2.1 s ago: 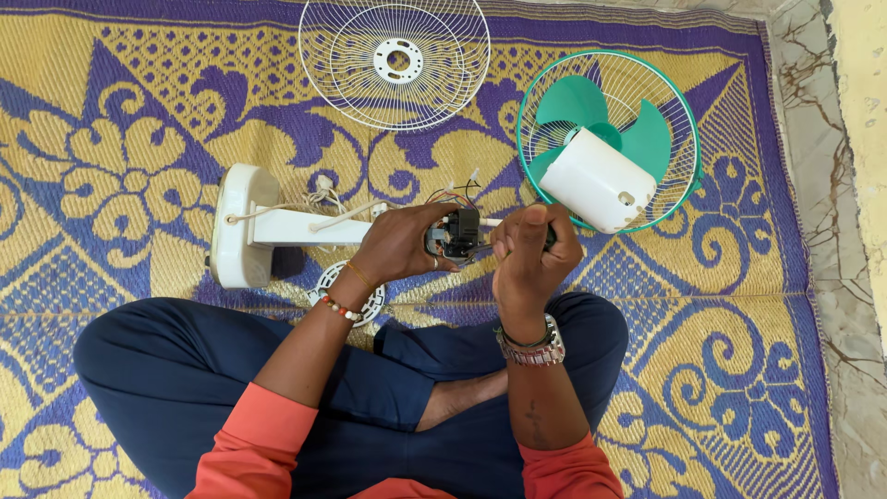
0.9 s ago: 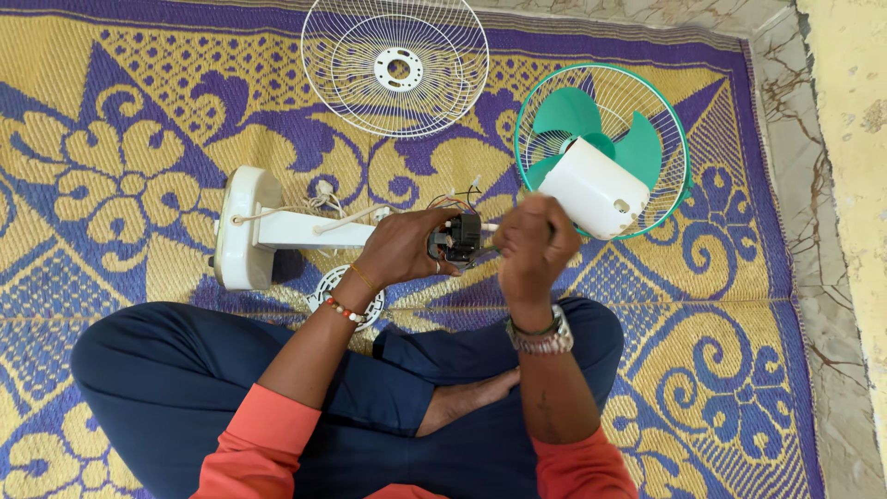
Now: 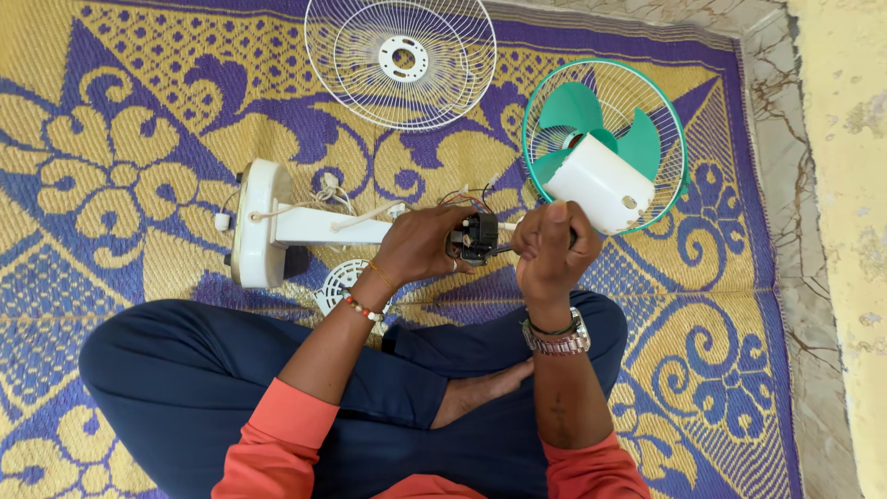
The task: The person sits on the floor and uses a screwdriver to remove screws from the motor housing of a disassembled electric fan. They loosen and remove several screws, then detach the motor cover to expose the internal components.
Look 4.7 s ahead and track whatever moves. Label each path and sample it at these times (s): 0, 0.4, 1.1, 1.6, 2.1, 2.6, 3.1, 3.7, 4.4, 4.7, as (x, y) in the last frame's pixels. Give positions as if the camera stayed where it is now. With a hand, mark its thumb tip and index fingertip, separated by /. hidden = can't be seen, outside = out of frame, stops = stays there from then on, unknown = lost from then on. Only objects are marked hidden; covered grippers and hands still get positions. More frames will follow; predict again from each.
green-handled screwdriver: (528, 247) (520, 246) (519, 258) (530, 246) (528, 244) (515, 249) (518, 253) (387, 337) (377, 333) (374, 331)
right hand: (560, 207)/(546, 242) (521, 223)/(539, 252) (587, 265)/(547, 253) (574, 233)/(581, 219) (543, 241)/(574, 220) (518, 253)/(552, 238) (522, 252)/(560, 240) (541, 247)/(530, 239) (378, 329)/(366, 318) (384, 332)/(378, 321)

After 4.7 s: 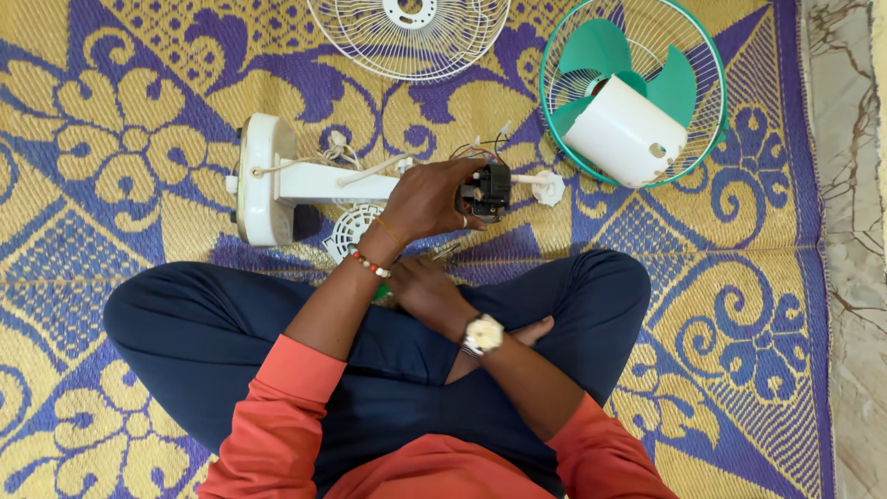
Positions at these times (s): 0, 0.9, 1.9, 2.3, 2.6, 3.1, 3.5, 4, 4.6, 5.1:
green-handled screwdriver: (384, 288) (554, 182) (563, 184) (562, 186) (568, 189) (561, 200) (535, 193) (534, 182) (518, 188) (527, 188)
right hand: (395, 290)/(389, 280) (552, 187)/(581, 144) (557, 194)/(584, 159) (548, 188)/(583, 161) (572, 188)/(587, 170) (571, 217)/(596, 194) (578, 212)/(579, 199) (581, 187)/(602, 165) (544, 198)/(576, 171) (567, 194)/(594, 173)

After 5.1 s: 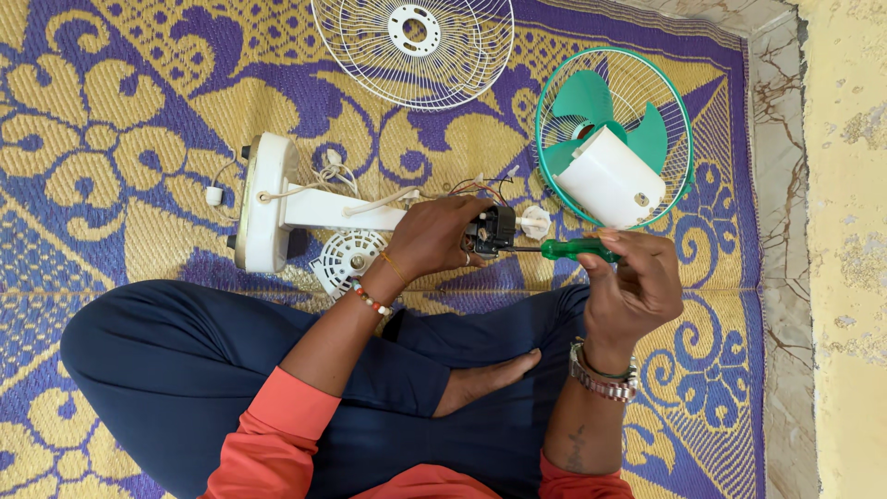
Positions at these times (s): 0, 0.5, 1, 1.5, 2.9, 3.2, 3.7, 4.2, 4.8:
right hand: (579, 250)/(607, 234) (592, 262)/(609, 245) (563, 241)/(586, 225) (578, 249)/(603, 225) (595, 246)/(612, 226) (584, 245)/(613, 225) (588, 251)/(605, 229) (582, 251)/(615, 231) (592, 251)/(615, 229)

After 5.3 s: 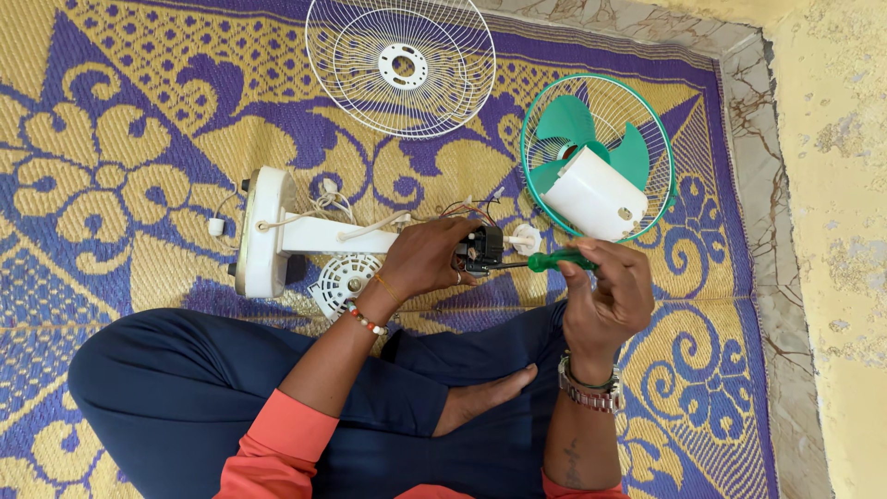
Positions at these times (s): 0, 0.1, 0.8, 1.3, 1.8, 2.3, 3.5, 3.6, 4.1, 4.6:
right hand: (563, 259)/(585, 244) (567, 259)/(584, 238) (566, 255)/(581, 230) (547, 269)/(574, 243) (552, 264)/(579, 243) (556, 271)/(581, 250) (549, 276)/(567, 257) (550, 278)/(566, 256) (559, 282)/(566, 264) (545, 287)/(573, 283)

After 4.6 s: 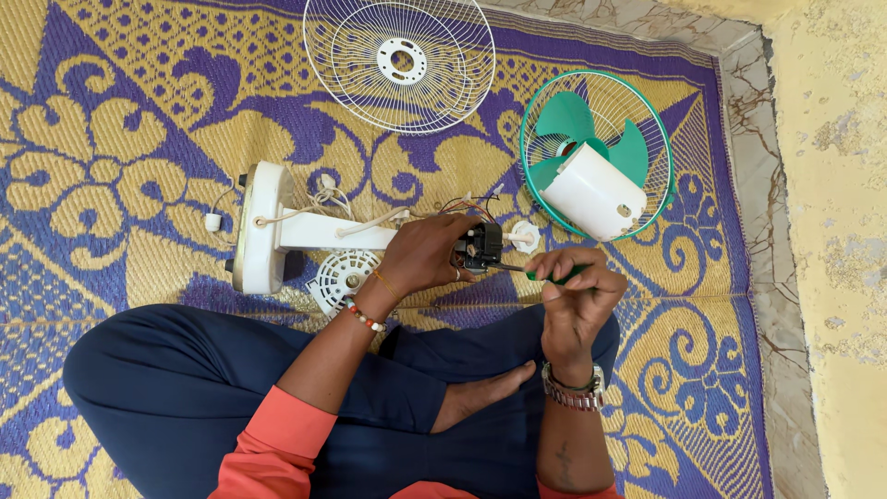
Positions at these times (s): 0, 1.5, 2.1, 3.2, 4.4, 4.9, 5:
right hand: (548, 285)/(577, 282) (551, 256)/(572, 228) (531, 281)/(556, 262) (547, 280)/(575, 264) (569, 268)/(584, 253) (564, 276)/(583, 263) (568, 275)/(585, 263)

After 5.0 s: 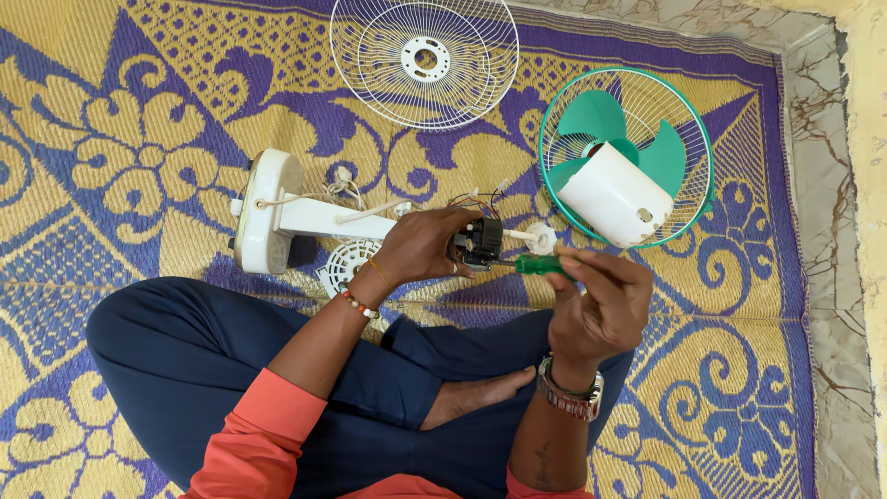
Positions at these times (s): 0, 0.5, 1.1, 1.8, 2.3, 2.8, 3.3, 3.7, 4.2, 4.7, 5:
green-handled screwdriver: (529, 265) (529, 260) (528, 264) (532, 267) (530, 268) (537, 263) (544, 272) (521, 296) (477, 300) (503, 301) (531, 299)
right hand: (553, 266)/(573, 255) (558, 261)/(570, 248) (540, 264)/(563, 252) (553, 270)/(575, 261) (543, 273)/(565, 264) (540, 264)/(573, 242) (547, 275)/(590, 254) (526, 297)/(556, 269) (484, 300)/(499, 288) (510, 294)/(532, 286) (534, 300)/(563, 295)

